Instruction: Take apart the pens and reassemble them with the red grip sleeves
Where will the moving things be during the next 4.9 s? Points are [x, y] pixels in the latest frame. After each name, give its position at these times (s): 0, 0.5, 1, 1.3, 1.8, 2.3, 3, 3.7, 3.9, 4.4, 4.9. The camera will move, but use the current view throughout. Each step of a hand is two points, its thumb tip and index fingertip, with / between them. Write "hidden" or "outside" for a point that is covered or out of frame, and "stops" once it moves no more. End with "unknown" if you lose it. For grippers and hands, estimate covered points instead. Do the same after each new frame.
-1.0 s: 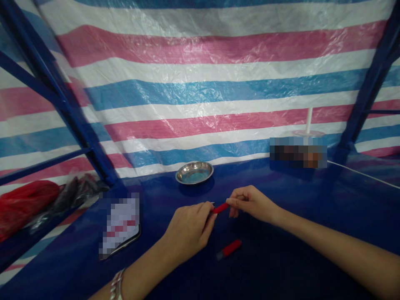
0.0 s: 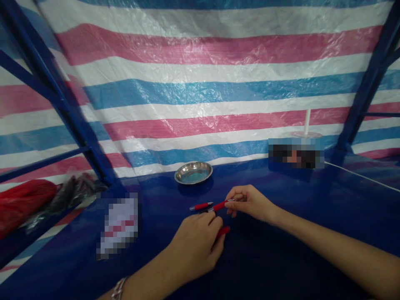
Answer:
pen with red grip sleeve: [218, 207] [219, 206] [219, 205] [219, 202] [218, 200] [219, 201] [203, 192] [201, 203] [201, 203] hidden hidden
pen with red grip sleeve: [223, 231] [219, 237] [219, 237] [219, 237] [219, 237] [219, 237] [219, 237] [219, 237] [218, 235] [218, 209] [219, 209]
silver pen tip: [230, 200] [230, 200] [230, 200] [230, 199] [229, 196] [221, 192] [212, 187] [210, 201] [210, 201] hidden hidden
left hand: [222, 235]/[221, 236] [216, 218]/[215, 211] [210, 210]/[209, 211] [208, 208]/[208, 210] [207, 205]/[208, 206] [208, 207]/[209, 208] [195, 198]/[194, 199] [219, 240]/[210, 231] [214, 239]/[208, 238] [213, 216]/[212, 216] [212, 215]/[211, 215]
right hand: [225, 206]/[227, 205] [225, 205]/[227, 205] [225, 205]/[227, 204] [226, 204]/[225, 204] [226, 205]/[225, 199] [228, 199]/[230, 205] [235, 189]/[234, 191] [245, 195]/[244, 194] [238, 195]/[237, 196] [226, 202]/[227, 200] [227, 209]/[229, 205]

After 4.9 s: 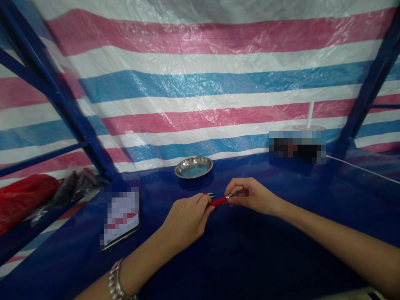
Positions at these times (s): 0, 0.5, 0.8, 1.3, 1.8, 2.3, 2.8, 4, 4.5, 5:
pen with red grip sleeve: [218, 202] [217, 202] [217, 200] [218, 201] [218, 201] [218, 199] [218, 200] [198, 186] [198, 191] [199, 193]
silver pen tip: [229, 197] [228, 196] [228, 195] hidden hidden hidden [228, 195] [206, 182] [205, 189] [207, 191]
left hand: [212, 208]/[210, 208] [212, 208]/[211, 207] [212, 207]/[210, 206] [212, 207]/[211, 207] [212, 207]/[212, 207] [212, 206]/[211, 207] [212, 206]/[211, 205] [192, 191]/[190, 192] [191, 192]/[194, 192] [193, 194]/[197, 193]
right hand: [227, 202]/[228, 198] [225, 199]/[228, 201] [225, 201]/[226, 196] [226, 200]/[227, 199] [225, 196]/[228, 201] [226, 196]/[228, 199] [227, 194]/[227, 198] [228, 195]/[223, 186] [228, 200]/[223, 198] [228, 202]/[224, 201]

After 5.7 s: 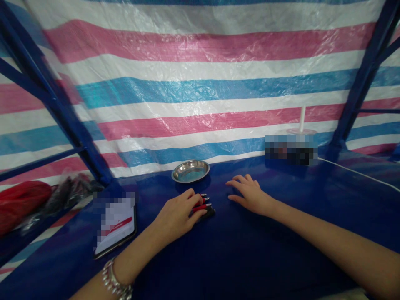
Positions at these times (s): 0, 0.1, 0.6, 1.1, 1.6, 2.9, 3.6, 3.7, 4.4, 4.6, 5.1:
pen with black grip sleeve: [209, 213] [210, 214] [212, 220] [212, 224] [211, 226] [215, 206] [215, 209] [215, 209] [214, 204] stops
silver pen tip: hidden hidden hidden hidden [241, 187] [225, 200] stops
left hand: [206, 211]/[202, 207] [208, 215]/[204, 211] [209, 228]/[207, 225] [208, 232]/[203, 228] [207, 236]/[203, 233] [208, 215]/[207, 214] [210, 217]/[211, 219] [209, 216]/[210, 219] [208, 214]/[209, 212] stops
right hand: [230, 196]/[226, 184] [230, 194]/[227, 184] [239, 189]/[235, 186] [241, 183]/[239, 181] [242, 187]/[241, 188] [222, 207]/[224, 202] [224, 208]/[223, 207] [224, 209]/[223, 207] [222, 203]/[222, 201] [222, 202]/[226, 206] [222, 206]/[222, 203]

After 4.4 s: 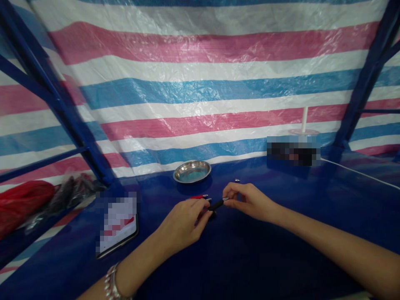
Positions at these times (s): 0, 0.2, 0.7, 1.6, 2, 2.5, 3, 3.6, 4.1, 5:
pen with black grip sleeve: [216, 204] [217, 206] [216, 206] [217, 230] stops
pen with black grip sleeve: [212, 216] [212, 216] [212, 216] [212, 216] [211, 216] [210, 218] [209, 219] [214, 212] [215, 212] [215, 208]
silver pen tip: [226, 199] [226, 200] [226, 201] [228, 224] stops
silver pen tip: [237, 181] [237, 181] [237, 181] [237, 181] [238, 183] [239, 186] [224, 199] [222, 208] stops
left hand: [210, 215]/[211, 213] [210, 216]/[211, 214] [210, 216]/[210, 215] [214, 235]/[209, 232] [206, 220]/[204, 219] [207, 224]/[204, 223] [204, 226]/[202, 223] [210, 220]/[210, 218] [209, 221]/[209, 220] [207, 213]/[212, 211]
right hand: [224, 204]/[225, 202] [224, 202]/[228, 206] [224, 206]/[224, 204] [242, 178]/[239, 175] [239, 187]/[232, 183] [241, 186]/[238, 185] [227, 201]/[226, 199] [224, 210]/[222, 208] stops

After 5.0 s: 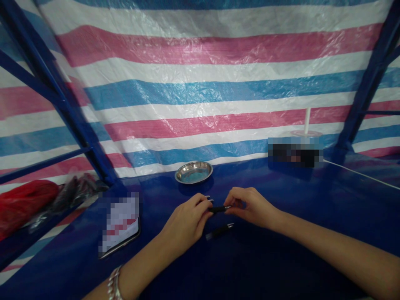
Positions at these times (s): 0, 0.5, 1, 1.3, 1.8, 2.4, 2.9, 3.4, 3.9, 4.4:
right hand: [228, 211]/[228, 208] [227, 210]/[226, 208] [225, 208]/[223, 204] [225, 208]/[224, 207] [226, 207]/[226, 205] [227, 209]/[228, 205] [225, 207]/[230, 209] [226, 203]/[227, 205] [225, 204]/[225, 202] [226, 206]/[226, 205]

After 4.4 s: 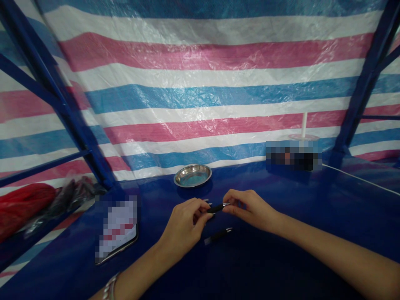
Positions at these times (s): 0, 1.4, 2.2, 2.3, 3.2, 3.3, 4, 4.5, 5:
pen with black grip sleeve: [218, 236] [218, 236] [218, 236] [217, 236] [216, 222] [217, 218] [217, 208] stops
pen with black grip sleeve: [216, 208] [215, 217] stops
silver pen tip: [226, 204] [224, 214] stops
left hand: [211, 214]/[211, 213] [208, 224]/[210, 220] [206, 210]/[204, 217] [207, 211]/[205, 218] [214, 221]/[208, 224] [215, 223]/[208, 224] [211, 214]/[211, 214] stops
right hand: [224, 211]/[225, 209] [226, 202]/[226, 202] [225, 234]/[227, 221] [228, 238]/[227, 223] [228, 220]/[227, 221] [229, 214]/[227, 216] [227, 205]/[232, 213] [226, 203]/[230, 209] [225, 203]/[229, 210]

